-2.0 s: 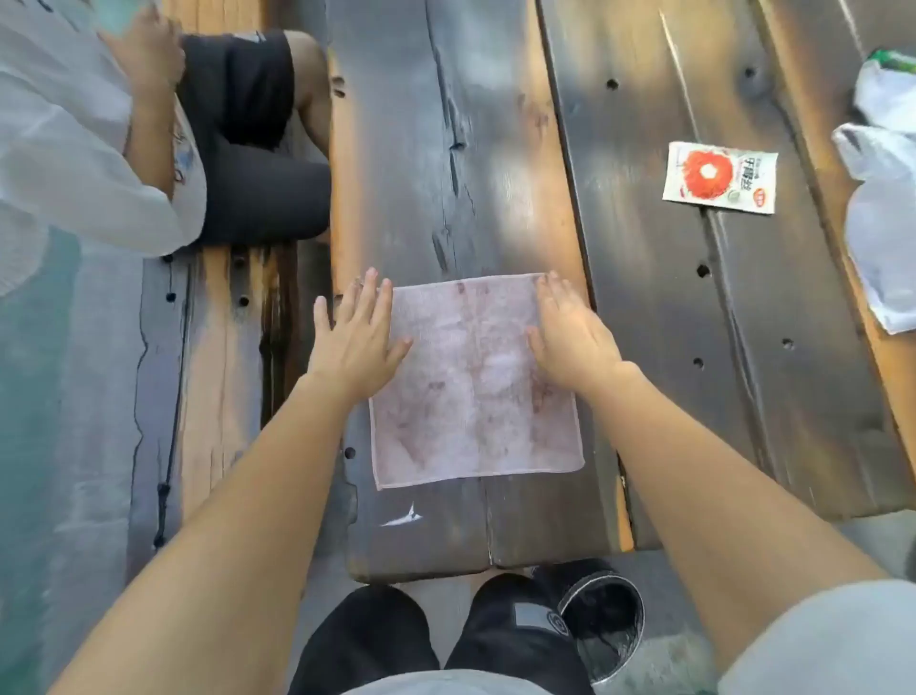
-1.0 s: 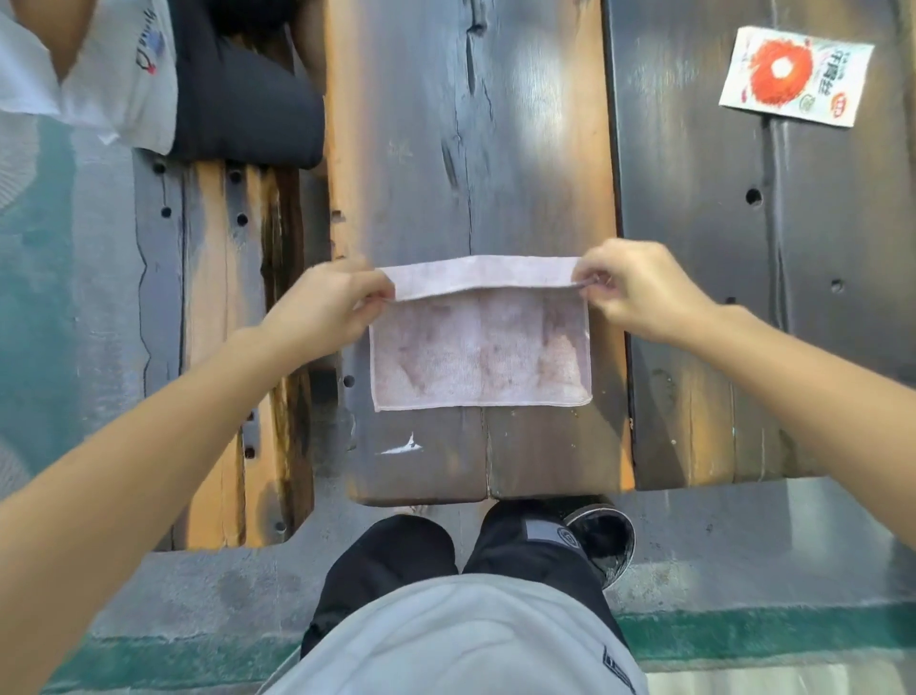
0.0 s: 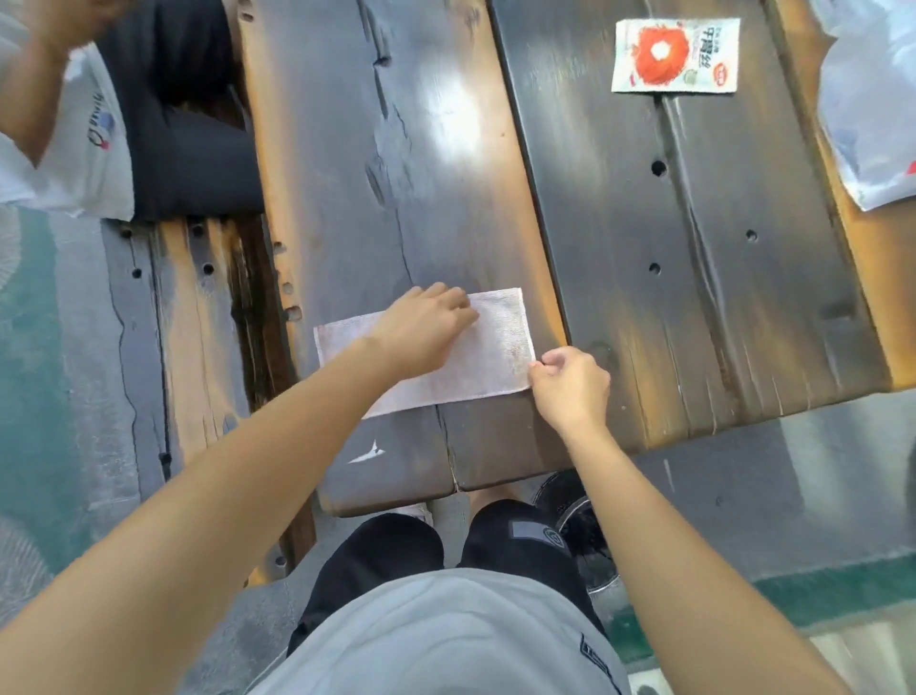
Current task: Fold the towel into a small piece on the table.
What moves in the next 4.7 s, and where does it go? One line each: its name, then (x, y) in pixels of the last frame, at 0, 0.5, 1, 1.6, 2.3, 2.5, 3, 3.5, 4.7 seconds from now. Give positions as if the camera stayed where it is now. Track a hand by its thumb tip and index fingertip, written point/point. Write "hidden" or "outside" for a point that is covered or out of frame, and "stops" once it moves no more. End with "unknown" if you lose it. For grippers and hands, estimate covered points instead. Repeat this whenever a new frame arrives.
pale pink towel: (447, 361) (460, 360) (483, 341) (431, 345) (424, 348) (425, 353) (428, 352) (455, 320) (449, 339)
left hand: (449, 323)/(467, 313) (502, 285)/(516, 287) (541, 255)/(558, 268) (428, 280)/(442, 293) (361, 310)/(372, 312) (421, 301)/(445, 294) (437, 280)/(459, 292) (407, 275)/(415, 272) (414, 321)/(430, 299)
right hand: (541, 366)/(539, 375) (532, 364)/(541, 387) (603, 360)/(583, 354) (476, 381)/(467, 385) (410, 395)/(397, 402) (483, 369)/(487, 354) (506, 365)/(495, 369) (500, 284)/(495, 282) (480, 334)/(480, 317)

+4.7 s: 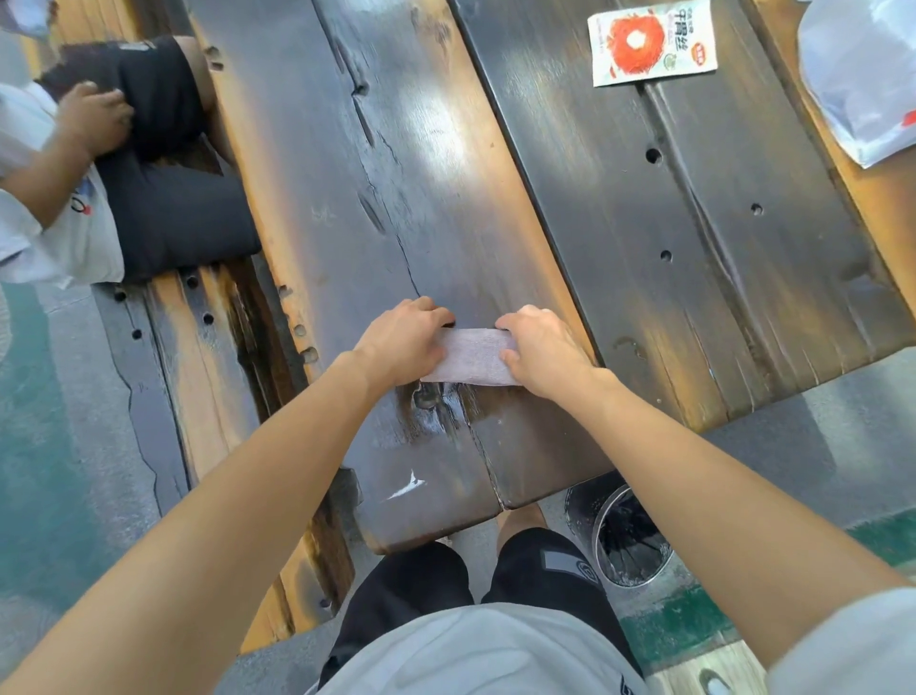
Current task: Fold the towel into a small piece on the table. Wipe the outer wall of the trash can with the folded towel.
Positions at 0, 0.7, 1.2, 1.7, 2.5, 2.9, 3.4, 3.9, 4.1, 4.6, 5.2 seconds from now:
pale pink towel: (472, 357) (477, 381) (477, 389) (459, 396) (472, 434) (591, 570) outside outside outside (588, 565) (587, 566)
black oval trash can with silver rim: (623, 530) (623, 530) (623, 530) (623, 530) (623, 530) (623, 530) (623, 530) (623, 530) (623, 530) (623, 530) (644, 587)
left hand: (436, 345)/(448, 320) (410, 386)/(433, 380) (444, 406)/(432, 405) (438, 411)/(442, 376) (431, 435)/(457, 406) (559, 560)/(597, 551) outside outside/(697, 668) (615, 637)/(649, 617) (573, 532)/(604, 526) (573, 536)/(606, 532)
right hand: (506, 349)/(502, 331) (539, 381)/(520, 376) (504, 402)/(517, 401) (477, 412)/(466, 366) (493, 463)/(489, 424) (593, 588)/(627, 560) outside outside outside (579, 573)/(596, 568) (589, 586)/(589, 578)

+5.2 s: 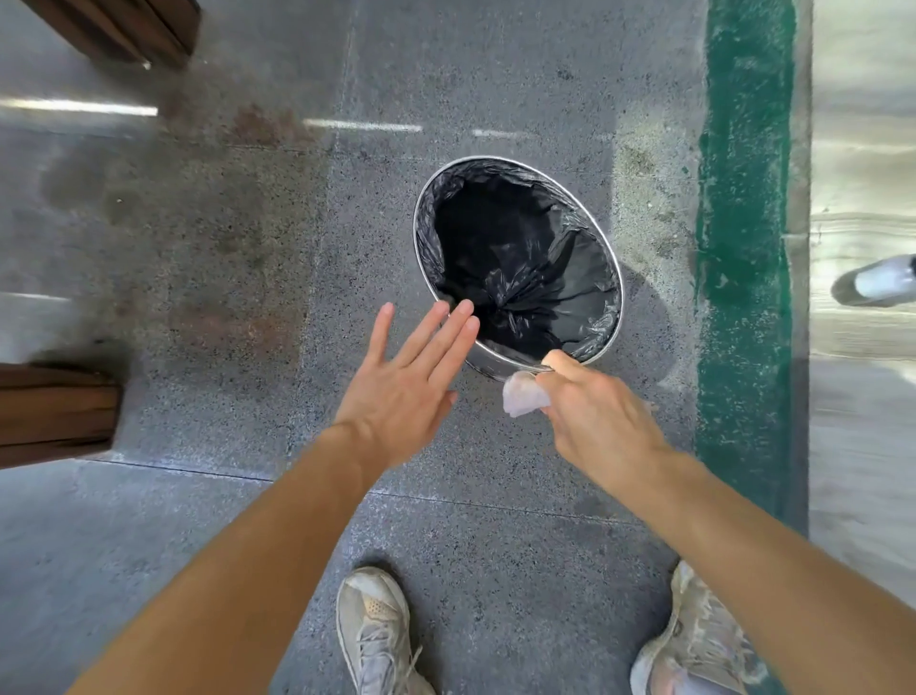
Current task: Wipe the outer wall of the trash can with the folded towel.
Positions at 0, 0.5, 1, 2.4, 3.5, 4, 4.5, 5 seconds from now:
pale pink towel: (530, 394) (733, 312) (718, 339) (686, 101) (722, 177) (697, 102) (676, 158) (658, 232)
black oval trash can with silver rim: (518, 267) (588, 251) (596, 248) (572, 187) (569, 193) (576, 204) (554, 183) (553, 171)
left hand: (454, 390)/(464, 316) (590, 385)/(602, 314) (598, 377)/(599, 314) (649, 68)/(620, 12) (626, 93)/(618, 19) (640, 103)/(646, 34) (632, 69)/(628, 4) (632, 57)/(620, 2)
right hand: (570, 412)/(555, 403) (797, 318)/(717, 263) (705, 342)/(728, 280) (684, 88)/(699, 44) (731, 126)/(737, 95) (702, 74)/(709, 35) (673, 168)/(670, 151) (675, 269)/(656, 230)

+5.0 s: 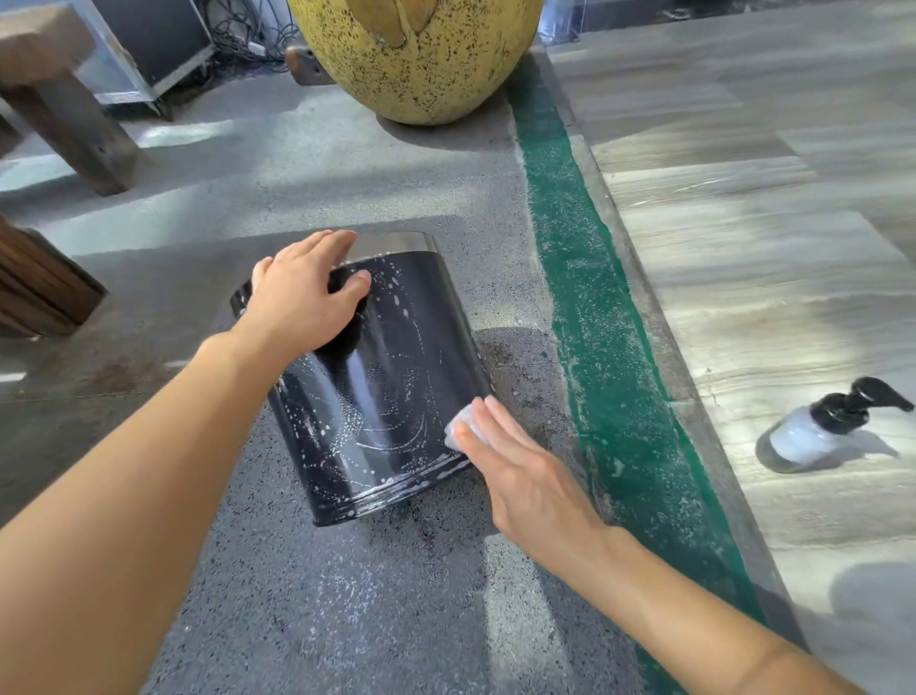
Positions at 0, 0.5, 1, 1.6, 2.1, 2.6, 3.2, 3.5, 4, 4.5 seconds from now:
pale pink towel: (467, 427) (474, 322) (418, 277) (416, 249) (436, 362) (492, 487) (429, 306) (429, 285) (383, 325) (421, 416)
black oval trash can with silver rim: (375, 375) (387, 391) (391, 401) (396, 393) (372, 390) (367, 400) (353, 408) (352, 408) (355, 406) (350, 398)
left hand: (364, 266)/(350, 227) (371, 282)/(363, 236) (362, 287)/(369, 240) (376, 276)/(387, 231) (360, 269)/(363, 231) (331, 276)/(332, 255) (285, 311)/(273, 261) (286, 312)/(284, 260) (296, 308)/(288, 255) (292, 304)/(276, 255)
right hand: (509, 468)/(457, 426) (507, 361)/(467, 322) (431, 304)/(426, 257) (447, 274)/(416, 236) (464, 385)/(428, 349) (516, 495)/(471, 465) (427, 276)/(398, 247) (429, 238)/(410, 226) (367, 281)/(334, 262) (431, 410)/(391, 382)

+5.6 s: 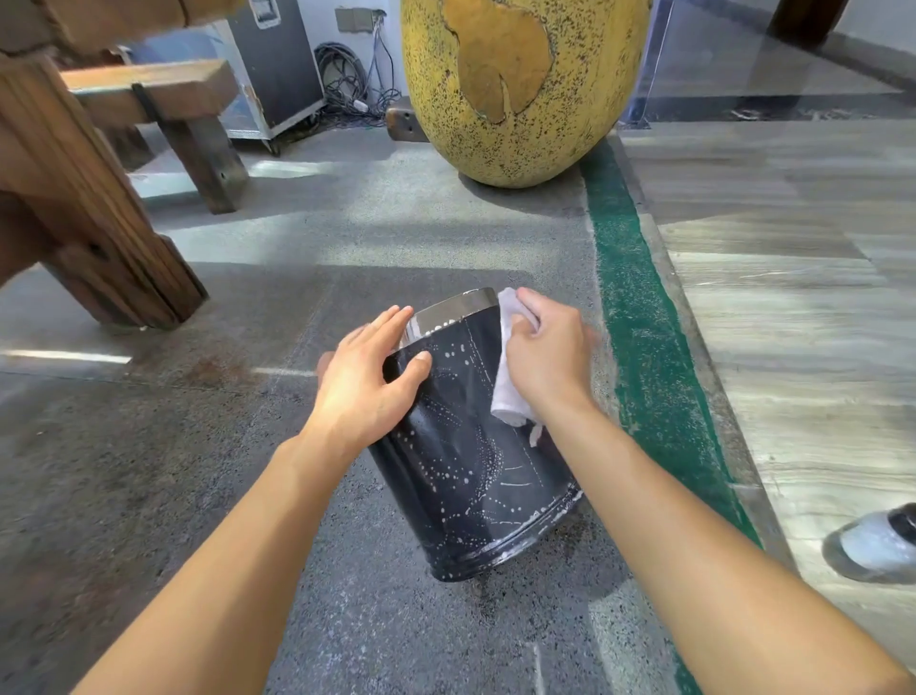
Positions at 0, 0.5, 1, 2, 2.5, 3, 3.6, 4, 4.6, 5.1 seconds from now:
pale pink towel: (510, 365) (512, 380) (580, 513) (581, 421) (620, 558) (603, 373) (548, 407) (577, 532) (614, 428) (663, 379)
black oval trash can with silver rim: (465, 434) (462, 433) (471, 432) (496, 438) (499, 435) (502, 438) (493, 428) (492, 429) (530, 456) (561, 458)
left hand: (424, 351)/(411, 302) (435, 344)/(422, 297) (441, 340)/(426, 290) (482, 354)/(484, 292) (503, 343)/(501, 283) (480, 352)/(475, 287) (484, 336)/(467, 284) (481, 337)/(454, 281) (518, 365)/(510, 296) (597, 352)/(587, 299)
right hand: (528, 322)/(512, 302) (531, 367)/(507, 345) (590, 487)/(566, 451) (593, 402)/(559, 386) (627, 540)/(583, 514) (604, 326)/(580, 299) (568, 409)/(530, 392) (610, 545)/(561, 524) (630, 387)/(598, 346) (676, 345)/(645, 306)

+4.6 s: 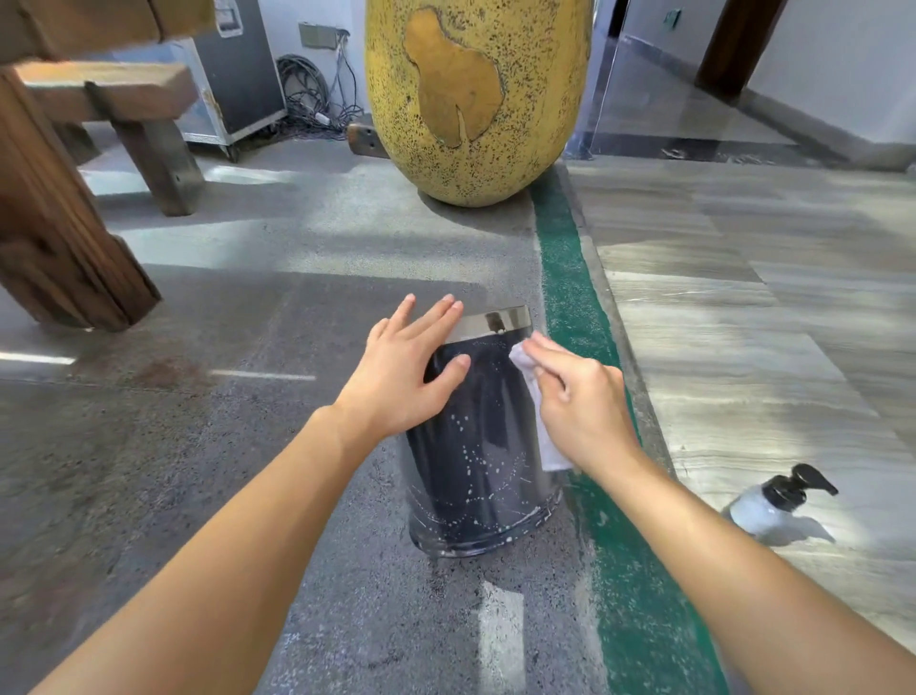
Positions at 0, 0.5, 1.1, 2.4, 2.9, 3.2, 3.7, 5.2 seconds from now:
pale pink towel: (540, 408) (578, 369) (610, 358) (626, 346) (655, 500) (676, 522) (614, 336) (659, 389)
black oval trash can with silver rim: (472, 433) (497, 434) (550, 400) (573, 407) (557, 397) (558, 400) (576, 410) (580, 406)
left hand: (463, 356)/(457, 300) (525, 346)/(520, 304) (565, 301)/(566, 270) (576, 307)/(586, 268) (553, 298)/(555, 259) (546, 299)/(558, 259) (572, 308)/(586, 270) (559, 303)/(574, 270)
right hand: (552, 375)/(528, 342) (588, 342)/(565, 311) (617, 326)/(598, 299) (626, 308)/(608, 283) (634, 457)/(605, 434) (657, 479)/(627, 455) (615, 291)/(592, 268) (667, 350)/(641, 321)

